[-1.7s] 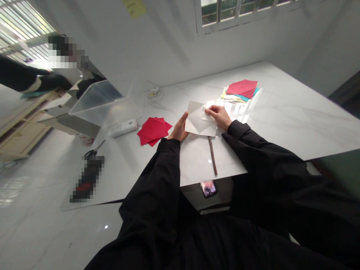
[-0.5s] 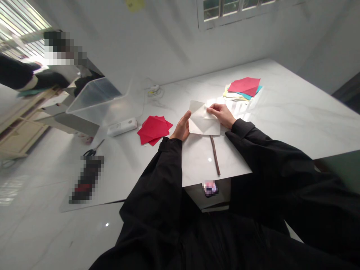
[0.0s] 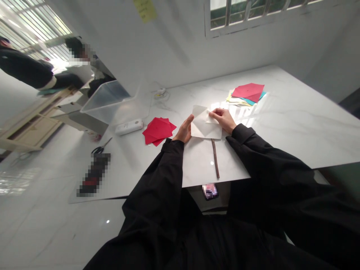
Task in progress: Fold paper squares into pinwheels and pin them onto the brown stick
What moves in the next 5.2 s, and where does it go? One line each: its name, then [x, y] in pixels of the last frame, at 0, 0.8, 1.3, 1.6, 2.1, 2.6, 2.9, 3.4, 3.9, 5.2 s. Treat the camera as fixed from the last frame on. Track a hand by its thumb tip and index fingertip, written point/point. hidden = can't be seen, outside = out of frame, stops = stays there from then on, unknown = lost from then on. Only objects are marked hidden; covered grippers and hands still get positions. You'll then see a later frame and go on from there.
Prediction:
left hand: [194, 114]/[203, 110] [195, 114]/[205, 112] [196, 115]/[205, 111] [195, 114]/[202, 110] [195, 115]/[201, 114] [202, 123]/[204, 116] [203, 120]/[203, 120] [201, 121]/[201, 115] [201, 121]/[199, 116] [202, 124]/[200, 118]
right hand: [208, 113]/[211, 116] [208, 112]/[211, 116] [209, 113]/[212, 116] [213, 111]/[216, 114] [215, 112]/[217, 115] [215, 111]/[218, 114] [213, 112]/[216, 115] [207, 118]/[209, 122] [205, 122]/[208, 125] [205, 122]/[206, 124]

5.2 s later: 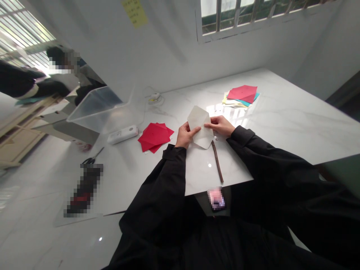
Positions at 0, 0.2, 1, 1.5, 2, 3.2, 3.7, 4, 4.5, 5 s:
cream creased paper sheet: [200, 127] [200, 126] [200, 127] [201, 125] [204, 122] [205, 117] [207, 116] [207, 115] [203, 120] [202, 120]
right hand: [203, 125]/[204, 127] [204, 125]/[205, 127] [202, 125]/[204, 128] [202, 126]/[205, 130] [203, 121]/[206, 123] [205, 120]/[205, 121] [206, 117]/[207, 119] [206, 119]/[207, 122] [202, 124]/[203, 126] [201, 125]/[202, 126]

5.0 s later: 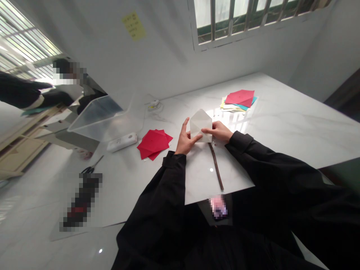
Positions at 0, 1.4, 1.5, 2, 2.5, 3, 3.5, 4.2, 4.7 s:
cream creased paper sheet: [201, 126] [206, 120] [206, 118] [203, 118] [195, 115] [194, 117] [194, 119] [193, 120] [191, 120]
left hand: [204, 135]/[190, 119] [197, 128]/[195, 134] [197, 127]/[195, 133] [202, 126]/[200, 130] [197, 125]/[193, 127] [194, 126]/[190, 125] [191, 124]/[189, 125] [195, 127]/[192, 124] [193, 127]/[190, 125]
right hand: [201, 131]/[202, 132] [204, 122]/[209, 128] [205, 121]/[207, 126] [203, 121]/[204, 127] [200, 128]/[205, 132] [200, 129]/[206, 134] [202, 129]/[209, 135] [204, 129]/[207, 126] [203, 130]/[202, 126]

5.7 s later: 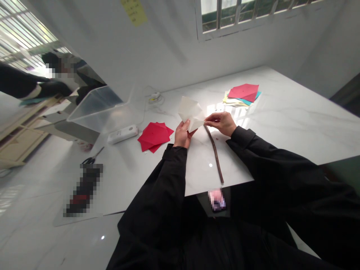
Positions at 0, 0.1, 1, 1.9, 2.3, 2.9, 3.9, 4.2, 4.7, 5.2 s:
cream creased paper sheet: [192, 114] [192, 114] [193, 114] [197, 116] [198, 117] [199, 118] [207, 109] [206, 111] [207, 112] [203, 113]
left hand: [191, 119]/[190, 116] [191, 119]/[190, 116] [196, 120]/[195, 119] [200, 123]/[198, 122] [199, 120]/[199, 123] [201, 122]/[199, 124] [204, 124]/[200, 127] [204, 124]/[201, 128] [206, 125]/[200, 129] [199, 119]/[195, 124]
right hand: [203, 124]/[204, 122] [203, 122]/[205, 122] [204, 120]/[207, 122] [202, 125]/[205, 126] [202, 125]/[204, 127] [202, 124]/[205, 127] [207, 115]/[209, 118] [206, 116]/[208, 119] [206, 119]/[206, 119] [201, 119]/[201, 118]

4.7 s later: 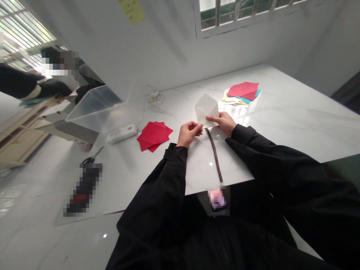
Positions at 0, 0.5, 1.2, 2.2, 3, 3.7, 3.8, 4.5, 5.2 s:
cream creased paper sheet: [206, 111] [202, 112] [199, 118] [199, 123] stops
left hand: [205, 124]/[200, 128] [198, 118]/[194, 123] [188, 112]/[186, 111] [199, 119]/[194, 113] [202, 121]/[196, 116] [202, 121]/[197, 118] [202, 121]/[197, 119] [202, 122]/[199, 119] [200, 120]/[197, 117]
right hand: [205, 118]/[205, 118] [200, 118]/[200, 117] [199, 123]/[200, 124] [198, 124]/[198, 124] [200, 125]/[198, 121] [200, 126]/[198, 119] [199, 126]/[197, 117] [202, 111]/[204, 118] [199, 120]/[199, 123]

